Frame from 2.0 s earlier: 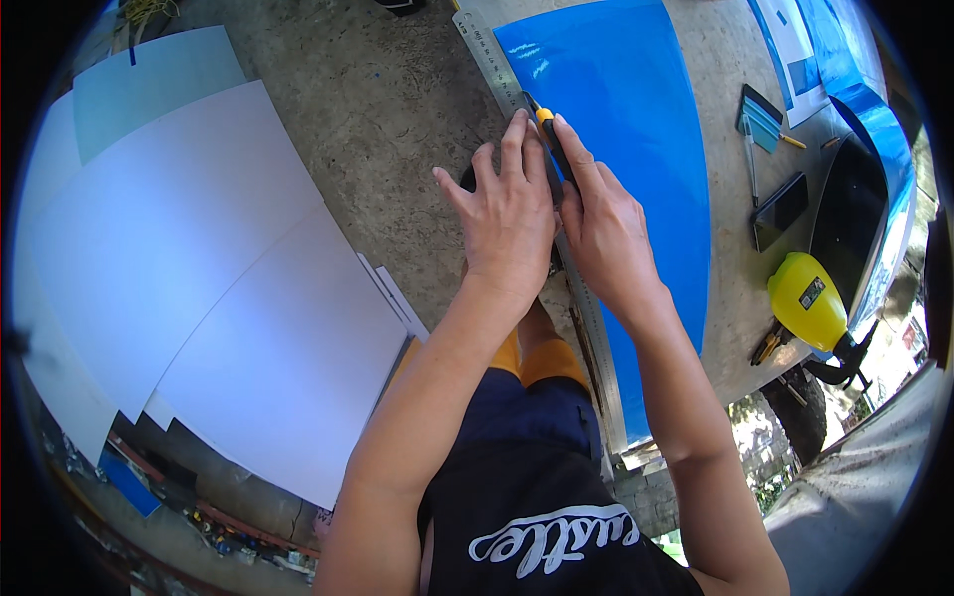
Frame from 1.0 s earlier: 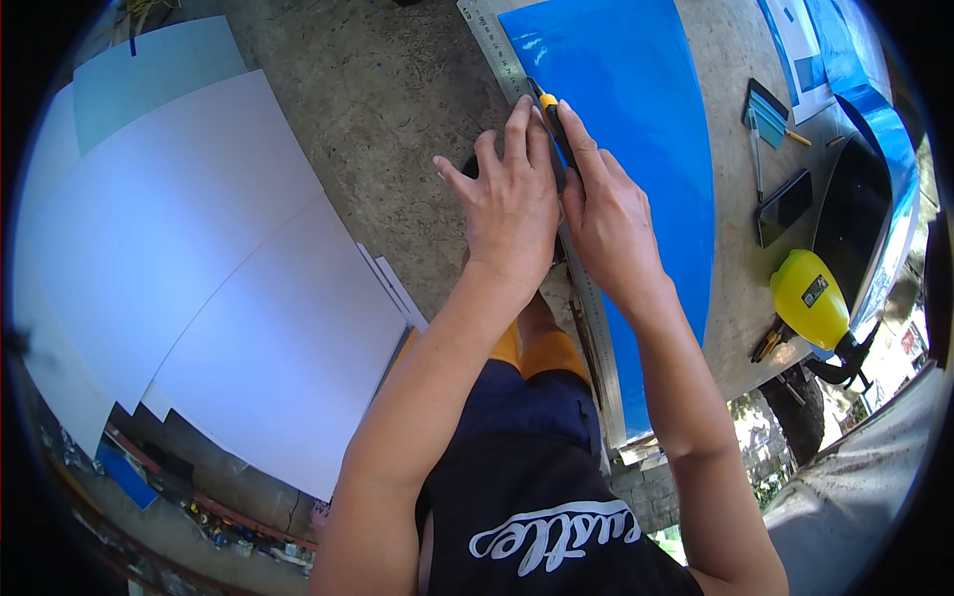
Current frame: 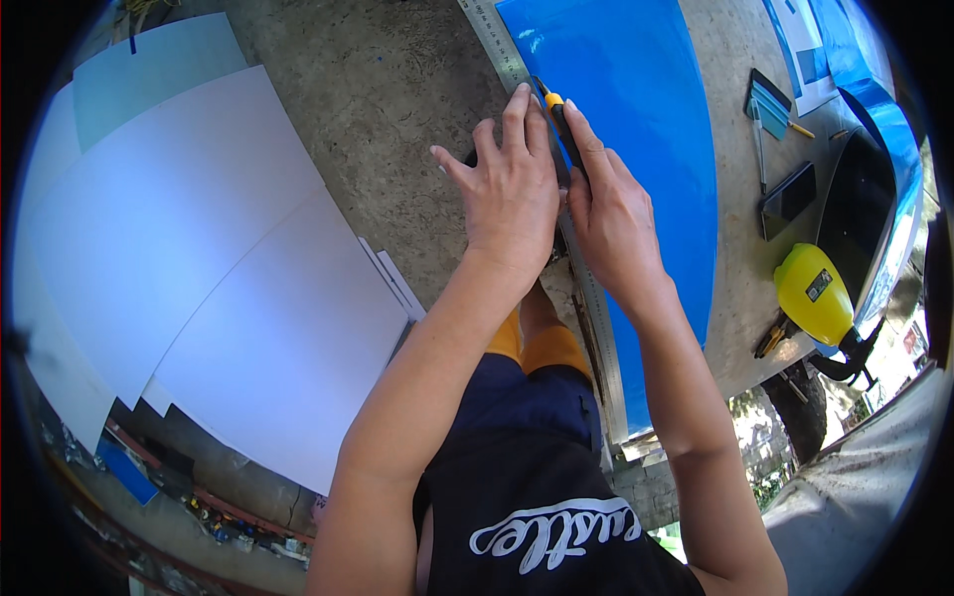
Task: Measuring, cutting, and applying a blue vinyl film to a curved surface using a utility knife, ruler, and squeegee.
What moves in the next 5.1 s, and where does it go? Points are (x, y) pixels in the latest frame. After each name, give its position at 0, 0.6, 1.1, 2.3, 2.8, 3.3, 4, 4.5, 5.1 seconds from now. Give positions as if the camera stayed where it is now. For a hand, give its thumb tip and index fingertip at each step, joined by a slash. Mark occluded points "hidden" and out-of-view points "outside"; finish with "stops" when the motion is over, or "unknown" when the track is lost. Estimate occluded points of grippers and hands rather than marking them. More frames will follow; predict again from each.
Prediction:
yellow and black utility knife: (563, 128) (563, 132) (565, 138) (578, 180) (590, 220) (597, 248) (598, 265) (596, 259) (604, 280)
long steel ruler: (580, 268) (581, 270) (580, 272) (580, 273) (580, 260) (578, 244) (571, 234) (573, 246) (580, 263)
left hand: (545, 173)/(528, 103) (541, 167)/(529, 103) (543, 171)/(529, 104) (552, 182)/(527, 98) (548, 180)/(522, 94) (550, 177)/(522, 89) (545, 166)/(516, 80) (575, 271)/(567, 208) (583, 280)/(571, 219)
right hand: (583, 179)/(574, 108) (578, 185)/(573, 113) (578, 189)/(576, 116) (594, 226)/(590, 161) (603, 262)/(603, 201) (604, 289)/(609, 231) (603, 303)/(609, 253) (601, 293)/(606, 248) (606, 311)/(612, 268)

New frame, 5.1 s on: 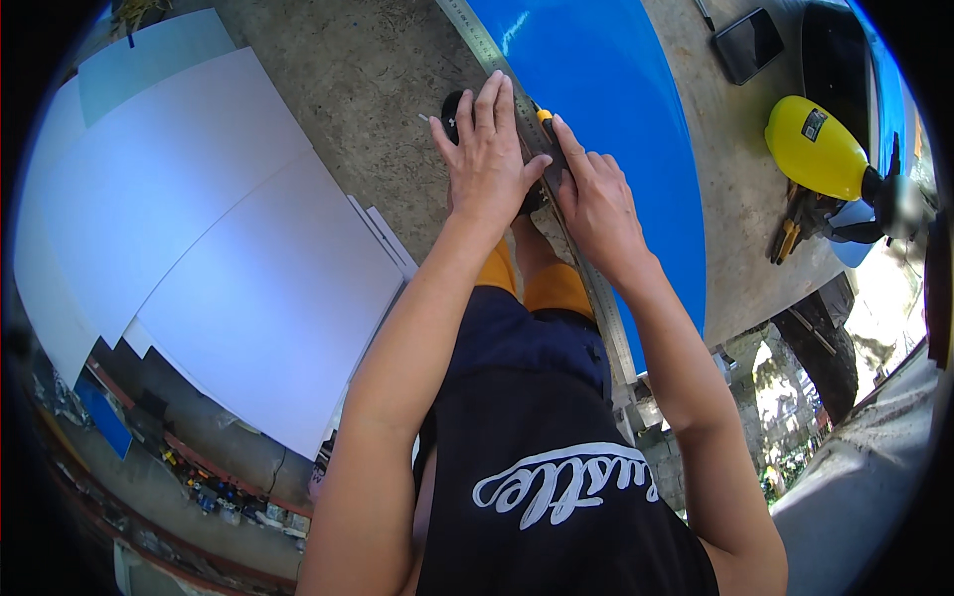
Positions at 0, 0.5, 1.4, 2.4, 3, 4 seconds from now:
yellow and black utility knife: (555, 137) (583, 201) (579, 194) (608, 269) (604, 262) (600, 249)
long steel ruler: (529, 131) (539, 149) (539, 144) (567, 206) (575, 227) (581, 259)
left hand: (541, 157)/(506, 81) (537, 148)/(499, 75) (574, 231)/(548, 167) (566, 210)/(537, 152) (592, 286)/(581, 240) (588, 278)/(576, 232)
right hand: (566, 176)/(559, 121) (591, 237)/(589, 187) (590, 228)/(588, 181) (612, 297)/(615, 261) (608, 289)/(611, 252) (605, 279)/(599, 238)

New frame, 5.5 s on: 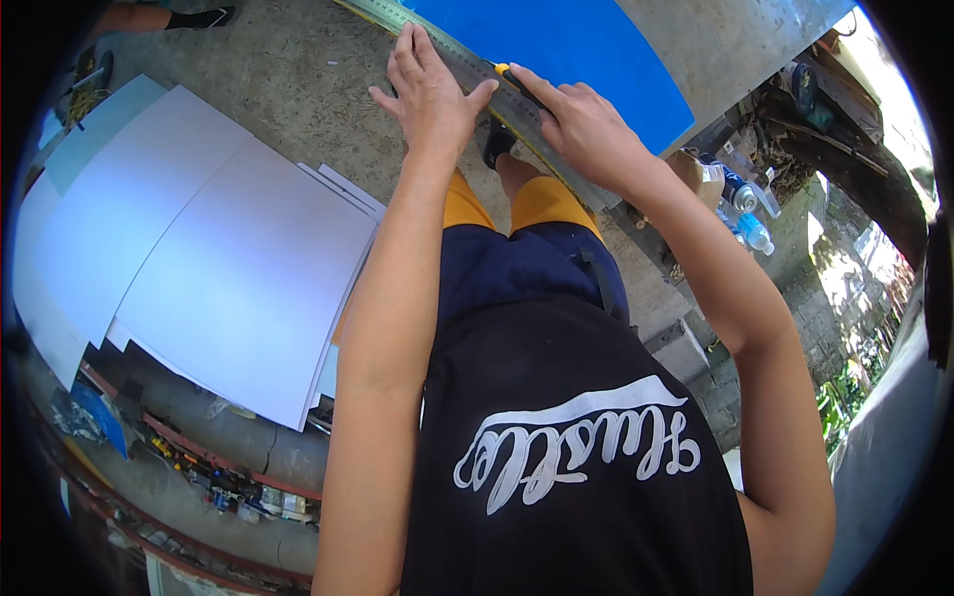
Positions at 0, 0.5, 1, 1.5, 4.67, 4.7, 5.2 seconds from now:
yellow and black utility knife: (520, 86) (589, 156) (614, 191) (627, 205) (680, 104) stops
long steel ruler: (455, 60) (447, 57) (436, 57) (437, 60) (340, 87) (339, 90) (312, 74)
left hand: (490, 86)/(414, 28) (483, 84)/(409, 28) (475, 85)/(397, 30) (475, 84)/(395, 29) (285, 63)/(300, 60) (276, 63)/(290, 61) (274, 45)/(282, 48)
right hand: (550, 113)/(518, 68) (608, 185)/(588, 140) (627, 222)/(611, 175) (638, 239)/(623, 192) (619, 274)/(628, 269) (625, 284)/(634, 279) (479, 214)/(492, 184)

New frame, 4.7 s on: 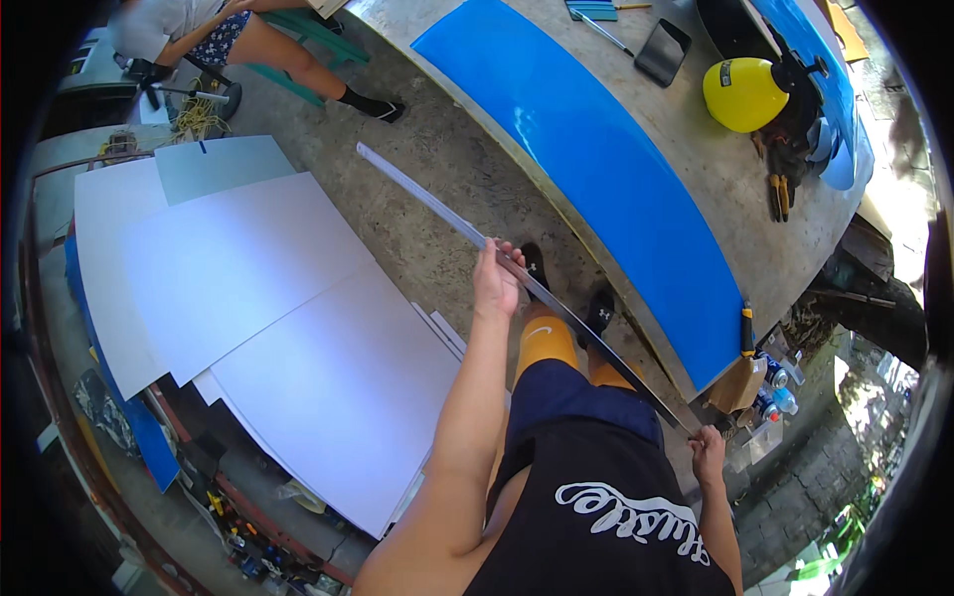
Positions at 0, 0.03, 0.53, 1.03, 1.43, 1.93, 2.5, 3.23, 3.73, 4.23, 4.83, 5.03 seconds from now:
long steel ruler: (525, 277) (520, 277) (509, 259) (542, 213) (608, 170) (601, 151) (607, 136) (676, 164) (678, 159) (682, 152) (691, 154) (691, 154)
left hand: (486, 240)/(496, 241) (478, 236)/(487, 238) (501, 232)/(507, 238) (498, 199)/(503, 183) (467, 139)/(452, 109) (444, 123)/(448, 85) (422, 110)/(412, 78) (430, 302)/(425, 287) (443, 295)/(438, 280) (441, 296)/(434, 283) (422, 212)/(423, 203) (396, 196)/(398, 190)
right hand: (689, 441)/(696, 437) (692, 448)/(699, 444) (621, 401)/(629, 381) (652, 398)/(651, 396) (707, 382)/(703, 380) (720, 351)/(718, 350) (736, 331)/(733, 330) (722, 258)/(734, 248) (711, 226)/(721, 214) (718, 227)/(729, 206) (660, 304)/(672, 286) (596, 322)/(605, 310)

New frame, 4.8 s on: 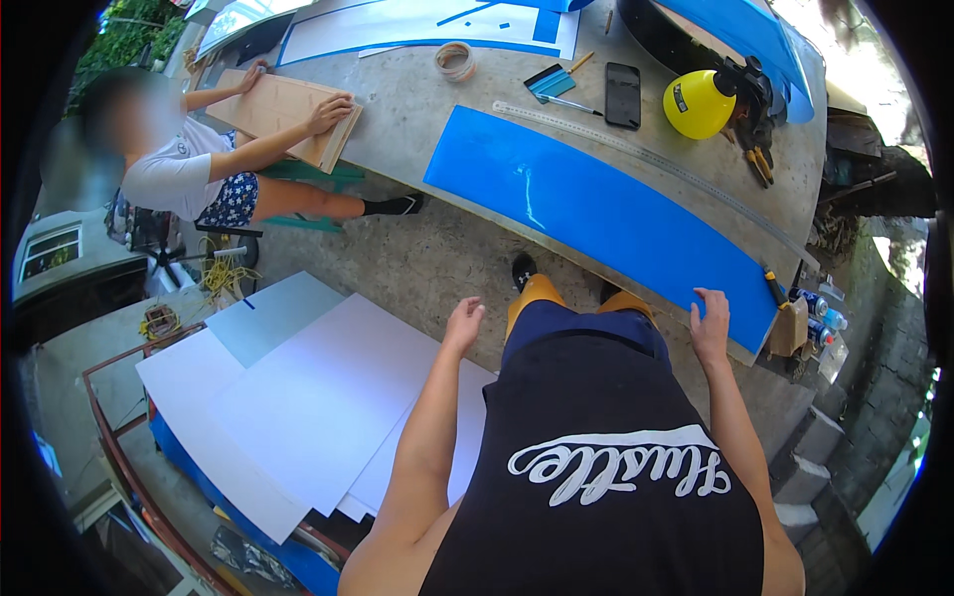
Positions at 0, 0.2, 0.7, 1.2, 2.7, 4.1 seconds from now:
long steel ruler: (671, 167) (671, 167) (671, 167) (671, 167) (538, 208) (478, 294)
left hand: (483, 307)/(479, 298) (454, 300)/(452, 293) (437, 283)/(437, 276) (450, 283)/(448, 276) (442, 161)/(450, 136) (497, 248)/(506, 268)
right hand: (697, 304)/(700, 287) (654, 339)/(657, 327) (645, 353)/(649, 351) (697, 272)/(698, 266) (600, 358)/(599, 349) (762, 300)/(773, 286)

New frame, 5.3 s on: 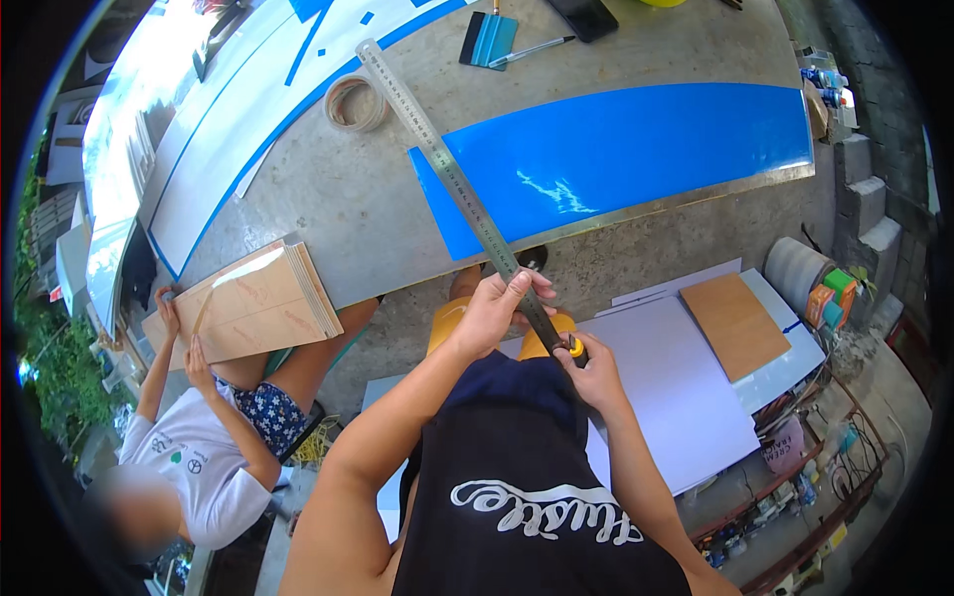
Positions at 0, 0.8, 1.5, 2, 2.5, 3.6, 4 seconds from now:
yellow and black utility knife: (577, 352) (538, 333) (537, 310) stops
long steel ruler: (495, 246) (468, 245) (498, 236) stops
left hand: (525, 271)/(545, 283) (452, 232)/(455, 188) (486, 226)/(471, 165) (489, 230)/(472, 167) unknown
right hand: (556, 352)/(562, 340) (518, 346)/(523, 341) (528, 324)/(533, 317) stops

